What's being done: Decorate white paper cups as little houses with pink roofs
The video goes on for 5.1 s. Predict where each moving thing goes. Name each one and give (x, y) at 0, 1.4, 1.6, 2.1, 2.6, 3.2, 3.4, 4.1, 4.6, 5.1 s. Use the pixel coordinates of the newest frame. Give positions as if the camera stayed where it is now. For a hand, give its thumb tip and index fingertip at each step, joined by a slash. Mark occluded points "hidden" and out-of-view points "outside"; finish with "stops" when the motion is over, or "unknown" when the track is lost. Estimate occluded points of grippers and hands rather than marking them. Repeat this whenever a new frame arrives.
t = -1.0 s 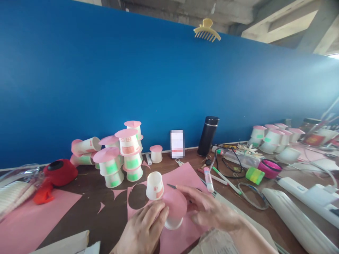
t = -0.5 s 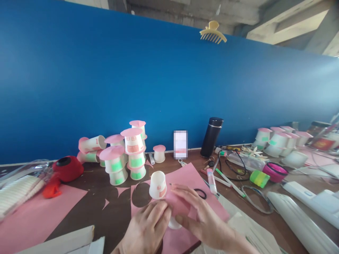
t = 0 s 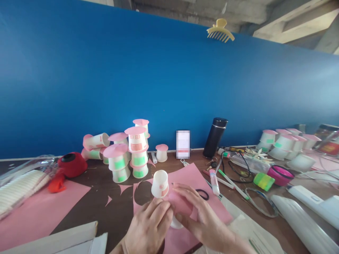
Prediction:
left hand: (169, 215)/(174, 209) (169, 217)/(174, 212) (169, 215)/(174, 212) (168, 219)/(174, 213) (168, 218)/(174, 213) (168, 216)/(173, 214) (168, 217)/(175, 211) (160, 212)/(171, 199) (174, 220)/(182, 212) (174, 220)/(181, 214)
right hand: (177, 214)/(174, 189) (175, 221)/(169, 198) (174, 224)/(170, 199) (177, 211)/(166, 197) (177, 211)/(166, 194) (176, 241)/(177, 193) (178, 226)/(175, 193) (191, 239)/(197, 175) (184, 229)/(179, 190) (184, 232)/(179, 187)

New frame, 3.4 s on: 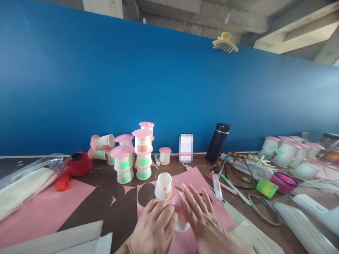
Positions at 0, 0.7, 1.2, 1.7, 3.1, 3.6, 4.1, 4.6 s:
white paper cup with pink cone roof: (181, 212) (184, 212) (184, 212) (183, 211) (183, 211) (183, 212) (187, 208) (183, 212)
left hand: (173, 219)/(180, 213) (166, 213)/(176, 201) (179, 222)/(186, 214) (179, 222)/(186, 216) (180, 220)/(185, 214) (159, 202)/(161, 187) (181, 226)/(169, 188) (183, 227)/(177, 195)
right hand: (182, 229)/(180, 196) (195, 242)/(202, 179) (187, 233)/(183, 193) (187, 235)/(183, 190) (187, 241)/(187, 190) (186, 234)/(194, 180) (191, 218)/(198, 179) (191, 224)/(194, 180)

